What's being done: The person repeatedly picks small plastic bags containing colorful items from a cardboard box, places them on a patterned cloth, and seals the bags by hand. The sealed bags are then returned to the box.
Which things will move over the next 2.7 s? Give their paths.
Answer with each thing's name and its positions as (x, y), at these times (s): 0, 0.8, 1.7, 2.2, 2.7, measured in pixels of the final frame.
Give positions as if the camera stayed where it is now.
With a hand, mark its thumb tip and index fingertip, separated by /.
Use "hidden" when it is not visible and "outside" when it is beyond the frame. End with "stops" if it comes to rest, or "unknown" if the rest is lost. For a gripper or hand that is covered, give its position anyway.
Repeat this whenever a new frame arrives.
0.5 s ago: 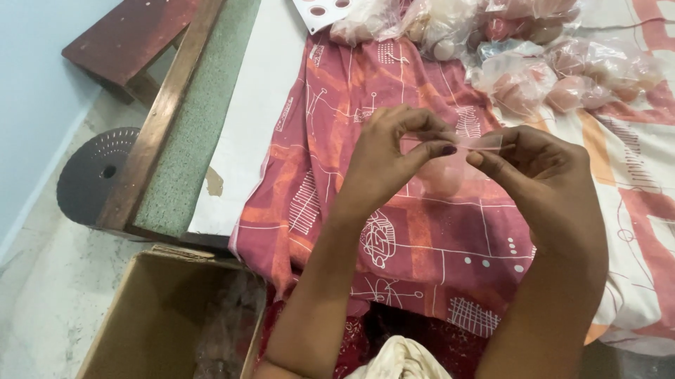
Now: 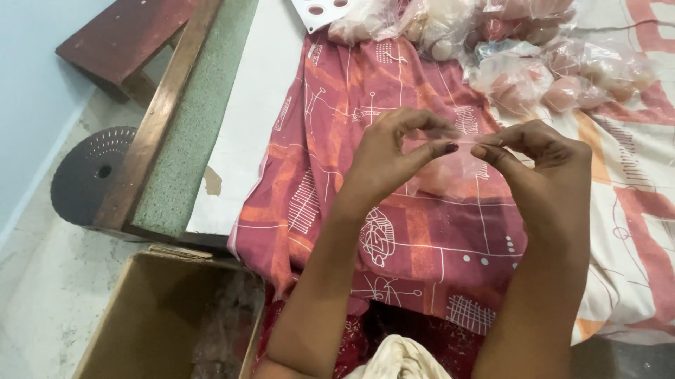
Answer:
small clear plastic bag with pink item: (448, 171) (446, 169) (462, 163) stops
left hand: (452, 150)/(450, 133) (458, 144)/(450, 131) (470, 138)/(462, 126) (451, 131)/(455, 118) (454, 133)/(449, 122)

